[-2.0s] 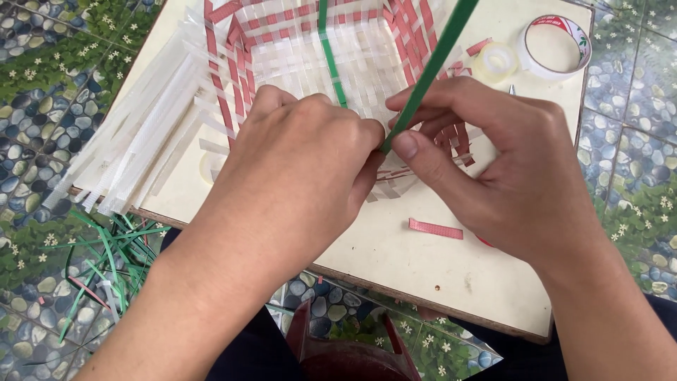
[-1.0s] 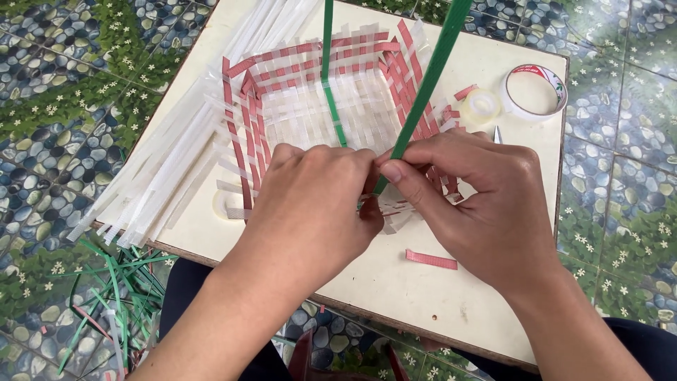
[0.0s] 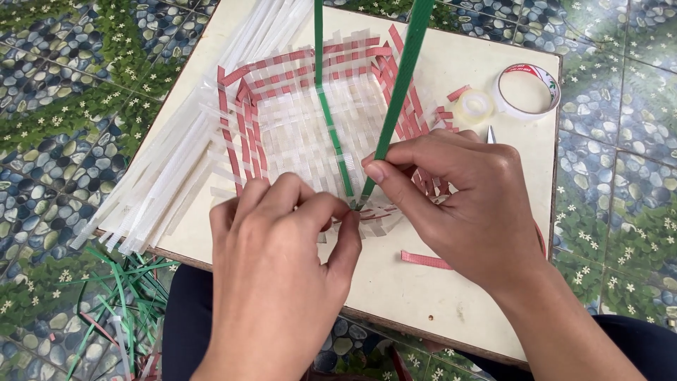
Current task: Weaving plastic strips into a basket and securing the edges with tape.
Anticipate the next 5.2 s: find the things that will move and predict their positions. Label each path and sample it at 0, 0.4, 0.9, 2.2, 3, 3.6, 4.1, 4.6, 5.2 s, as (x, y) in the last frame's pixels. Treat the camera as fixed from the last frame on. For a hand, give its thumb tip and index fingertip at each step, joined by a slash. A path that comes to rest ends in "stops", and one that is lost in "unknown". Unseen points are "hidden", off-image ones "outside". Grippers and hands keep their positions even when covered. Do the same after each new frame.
pink and white woven basket: (323, 129) (324, 127) (315, 130) (314, 136) (309, 134) (316, 132) stops
left hand: (352, 224)/(344, 226) (356, 218)/(349, 225) (363, 207)/(357, 210) (358, 213)/(357, 212) (342, 210)/(350, 222) (338, 219)/(351, 216) (346, 216)/(354, 221) (332, 214)/(339, 221) (329, 208)/(337, 218)
right hand: (372, 167)/(381, 174) (376, 161)/(382, 170) (376, 164)/(388, 180) (368, 159)/(378, 176) (369, 156)/(378, 177) (366, 154)/(376, 172) stops

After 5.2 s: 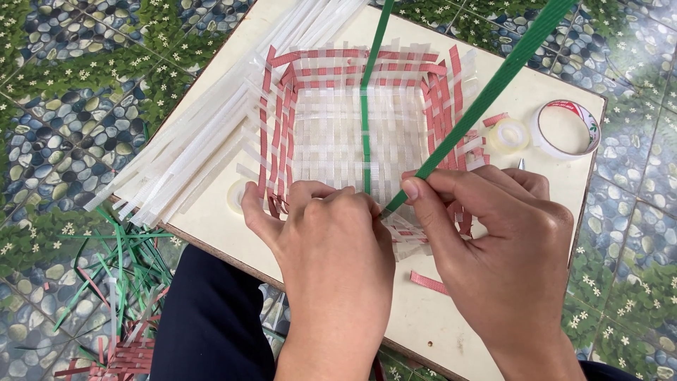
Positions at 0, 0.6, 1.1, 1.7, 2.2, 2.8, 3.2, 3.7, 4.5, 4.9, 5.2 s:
pink and white woven basket: (358, 141) (357, 141) (358, 139) (360, 147) (347, 148) stops
long green plastic strip: (445, 147) (448, 145) (450, 145) (446, 156) (432, 178) (448, 195) (456, 215) (466, 239) (452, 246) (449, 235) (457, 235)
left hand: (361, 223)/(365, 234) (346, 238)/(361, 244) (384, 230)/(367, 241) (346, 303)/(364, 178) (371, 244)/(363, 227) (375, 226)/(360, 235) (374, 230)/(361, 242) (341, 216)/(358, 254) (315, 226)/(331, 262) (318, 224)/(338, 256) (322, 224)/(344, 256)
right hand: (412, 180)/(420, 203) (418, 178)/(423, 200) (418, 180)/(423, 196) (406, 197)/(411, 201) (403, 199)/(415, 217) (414, 207)/(413, 216) (413, 225)/(407, 224) (410, 277)/(404, 218) (392, 251)/(394, 250) (385, 253)/(384, 237) (388, 246)/(386, 235)

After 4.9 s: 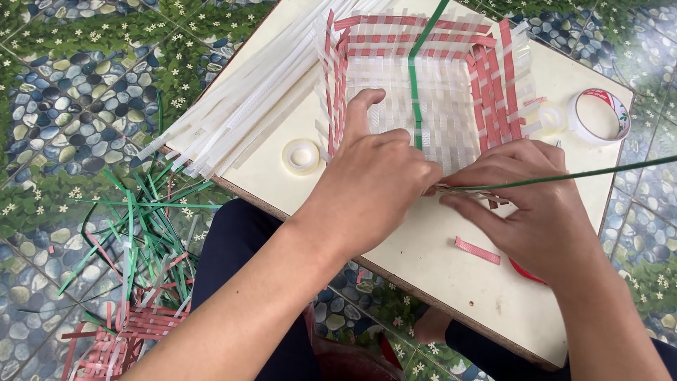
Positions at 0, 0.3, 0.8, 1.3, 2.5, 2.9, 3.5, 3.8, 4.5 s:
pink and white woven basket: (416, 106) (418, 103) (427, 98) (424, 100) (417, 105) (412, 101) (411, 97) (411, 96) (419, 90)
long green plastic strip: (518, 183) (525, 183) (512, 166) (513, 177) (506, 171) (507, 170) (527, 183) (533, 172) (545, 149)
left hand: (386, 172)/(405, 202) (389, 173)/(410, 203) (411, 187)/(402, 185) (376, 167)/(388, 173) (359, 174)/(375, 203) (422, 221)/(418, 181) (403, 173)/(420, 196) (435, 188)/(430, 180) (420, 176)/(425, 193)
right hand: (445, 204)/(446, 188) (448, 198)/(449, 187) (459, 195)/(459, 193) (465, 208)/(466, 189) (482, 206)/(482, 197) (456, 214)/(464, 167) (454, 195)/(460, 182) (463, 200)/(465, 163) (484, 168)/(469, 169)

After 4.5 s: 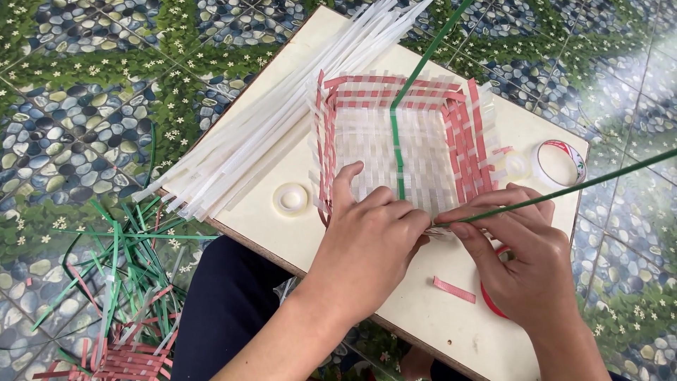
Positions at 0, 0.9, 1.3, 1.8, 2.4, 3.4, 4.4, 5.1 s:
long green plastic strip: (508, 208) (497, 200) (494, 199) (492, 193) (490, 194) (502, 206) (496, 200) (493, 207)
left hand: (402, 226)/(406, 242) (399, 221)/(408, 239) (398, 223)/(407, 239) (399, 219)/(406, 240) (413, 218)/(406, 240) (413, 225)/(411, 238) (416, 223)/(407, 237) (408, 216)/(409, 232)

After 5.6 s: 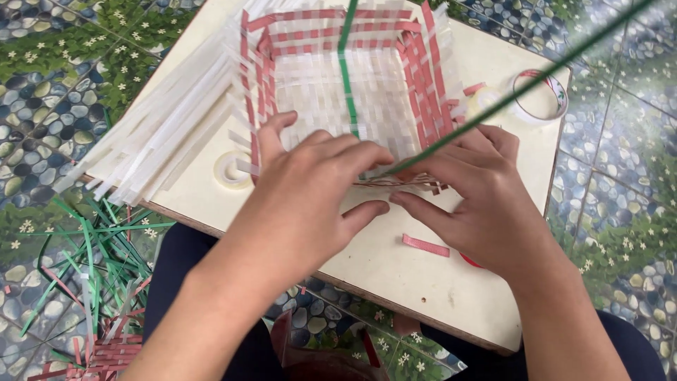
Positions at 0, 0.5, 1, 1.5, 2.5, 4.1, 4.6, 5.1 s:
pink and white woven basket: (344, 97) (342, 94) (342, 91) (343, 91) (342, 93) (329, 122) stops
long green plastic strip: (444, 141) (437, 131) (438, 126) (459, 166) (419, 136) (417, 102) stops
left hand: (390, 210)/(392, 167) (402, 166)/(385, 178) (408, 167)/(402, 159) (363, 170)/(355, 196) (369, 205)/(372, 164) unknown
right hand: (397, 199)/(396, 179) (394, 187)/(403, 184) (385, 196)/(398, 174) (385, 185)/(394, 188) (397, 205)/(403, 171) (532, 153)/(524, 147) (524, 155)/(518, 161) (575, 184)/(545, 187)

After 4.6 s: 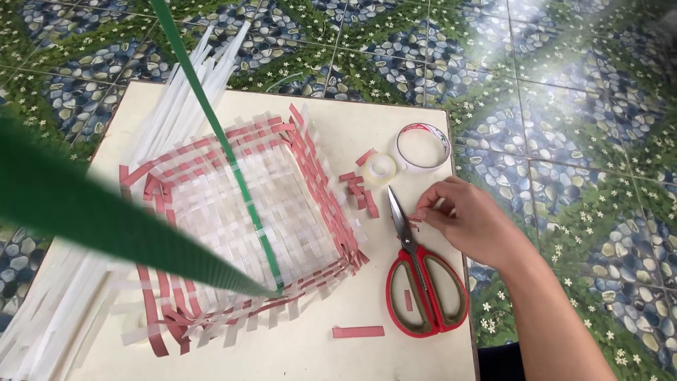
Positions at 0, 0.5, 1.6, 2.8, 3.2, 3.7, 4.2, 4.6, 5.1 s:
pink and white woven basket: (241, 228) (241, 228) (252, 198) (260, 199) (262, 198) (257, 199) stops
long green plastic strip: (217, 273) (217, 273) (217, 273) (272, 292) (270, 284) (277, 286) (283, 299) (279, 301) (291, 295)
right hand: (419, 210)/(417, 217) (443, 252)/(425, 257) (300, 303)/(304, 310) (288, 282)/(297, 303) (299, 278)/(298, 306) (294, 276)/(318, 307) (296, 287)/(319, 303) (291, 288)/(314, 310) (297, 294)/(303, 310)

